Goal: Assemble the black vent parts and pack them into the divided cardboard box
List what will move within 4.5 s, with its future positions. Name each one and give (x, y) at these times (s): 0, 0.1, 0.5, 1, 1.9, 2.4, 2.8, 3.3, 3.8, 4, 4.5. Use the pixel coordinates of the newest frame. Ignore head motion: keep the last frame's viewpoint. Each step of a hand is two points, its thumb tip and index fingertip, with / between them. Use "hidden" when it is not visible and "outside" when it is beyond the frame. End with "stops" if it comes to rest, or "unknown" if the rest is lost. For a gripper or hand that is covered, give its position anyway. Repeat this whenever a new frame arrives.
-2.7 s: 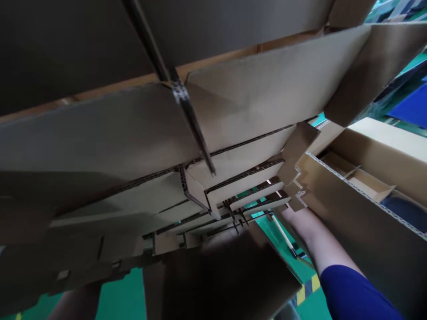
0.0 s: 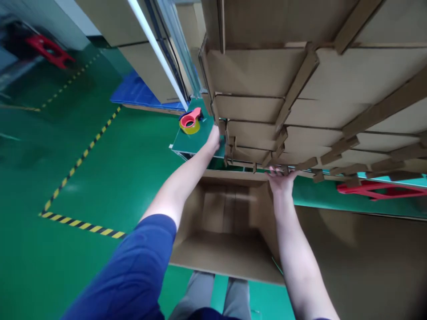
stack of cardboard dividers: (314, 89) (312, 91) (313, 97) (301, 93) (300, 109) (293, 109) (292, 114) (293, 119) (286, 118) (288, 117) (291, 121)
right hand: (299, 168)/(287, 163) (300, 167)/(289, 162) (304, 171)/(285, 166) (312, 179)/(303, 180) (325, 179)/(321, 176) (322, 176)/(317, 175) (323, 176)/(321, 174) (319, 177)/(319, 175) (338, 175)/(323, 172) (335, 175)/(322, 173) (330, 174)/(318, 173)

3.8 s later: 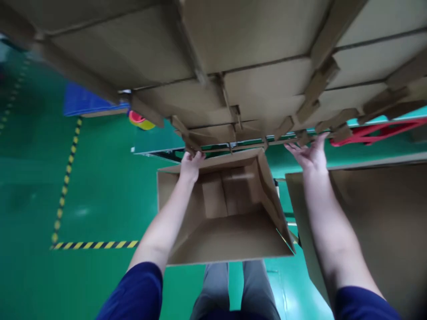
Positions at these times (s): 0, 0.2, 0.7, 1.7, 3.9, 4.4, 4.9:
stack of cardboard dividers: (247, 76) (249, 73) (254, 78) (241, 84) outside outside (268, 17)
left hand: (201, 152)/(197, 151) (201, 156)/(198, 154) (198, 156)/(196, 154) (184, 154)/(190, 151) unknown
right hand: (324, 133)/(308, 133) (320, 133)/(306, 135) (314, 134)/(302, 136) (325, 132)/(312, 135) (301, 128)/(292, 116) (318, 126)/(300, 121) (319, 130)/(299, 131)

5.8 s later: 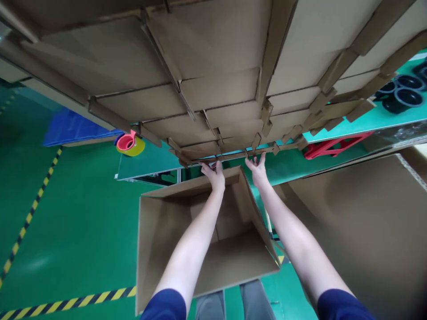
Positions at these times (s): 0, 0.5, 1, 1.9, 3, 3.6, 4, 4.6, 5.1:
stack of cardboard dividers: (227, 80) (224, 91) (222, 99) (232, 98) (234, 90) (233, 91) stops

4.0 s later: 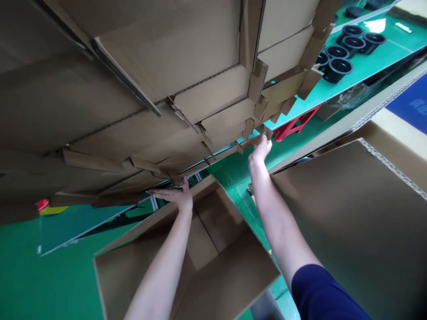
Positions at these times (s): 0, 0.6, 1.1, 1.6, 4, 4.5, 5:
stack of cardboard dividers: (163, 98) (165, 97) (163, 98) (155, 97) (6, 21) stops
left hand: (186, 177)/(152, 191) (186, 177)/(152, 191) (184, 176)/(147, 192) (185, 177)/(146, 193) outside unknown
right hand: (266, 133)/(265, 134) (268, 131)/(267, 133) (261, 139)/(258, 136) (244, 153)/(244, 147) unknown

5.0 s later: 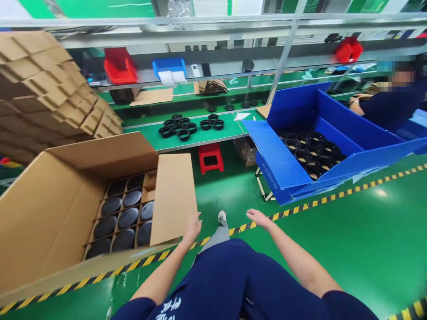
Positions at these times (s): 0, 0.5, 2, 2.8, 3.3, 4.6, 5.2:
round black louvered vent: hidden (198, 96) (203, 98) (190, 96) (187, 98) (197, 111) (210, 110)
left hand: (200, 220)/(201, 214) (186, 191)/(183, 186) unknown
right hand: (231, 216)/(228, 216) (257, 126)/(259, 127) (204, 102)/(206, 103) (189, 94)/(190, 94) (190, 94)/(187, 96) (196, 111)/(194, 105) (205, 104)/(206, 102)

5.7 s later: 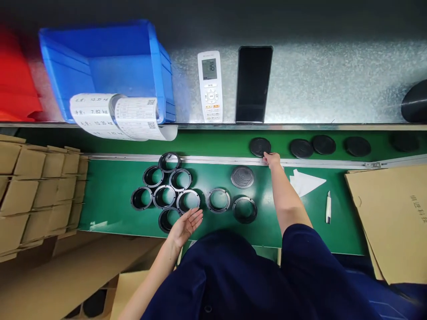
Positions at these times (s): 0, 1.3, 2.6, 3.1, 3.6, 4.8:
round black louvered vent: hidden (159, 265) (214, 206) (214, 203) (220, 201) (220, 201)
round black louvered vent: (301, 148) (301, 148) (301, 148) (301, 148) (288, 150) (165, 275)
left hand: (193, 211)/(198, 207) (131, 263)/(161, 247) (176, 230)/(194, 225) (178, 230)/(189, 226) (182, 228)/(187, 221) (135, 266)/(170, 247)

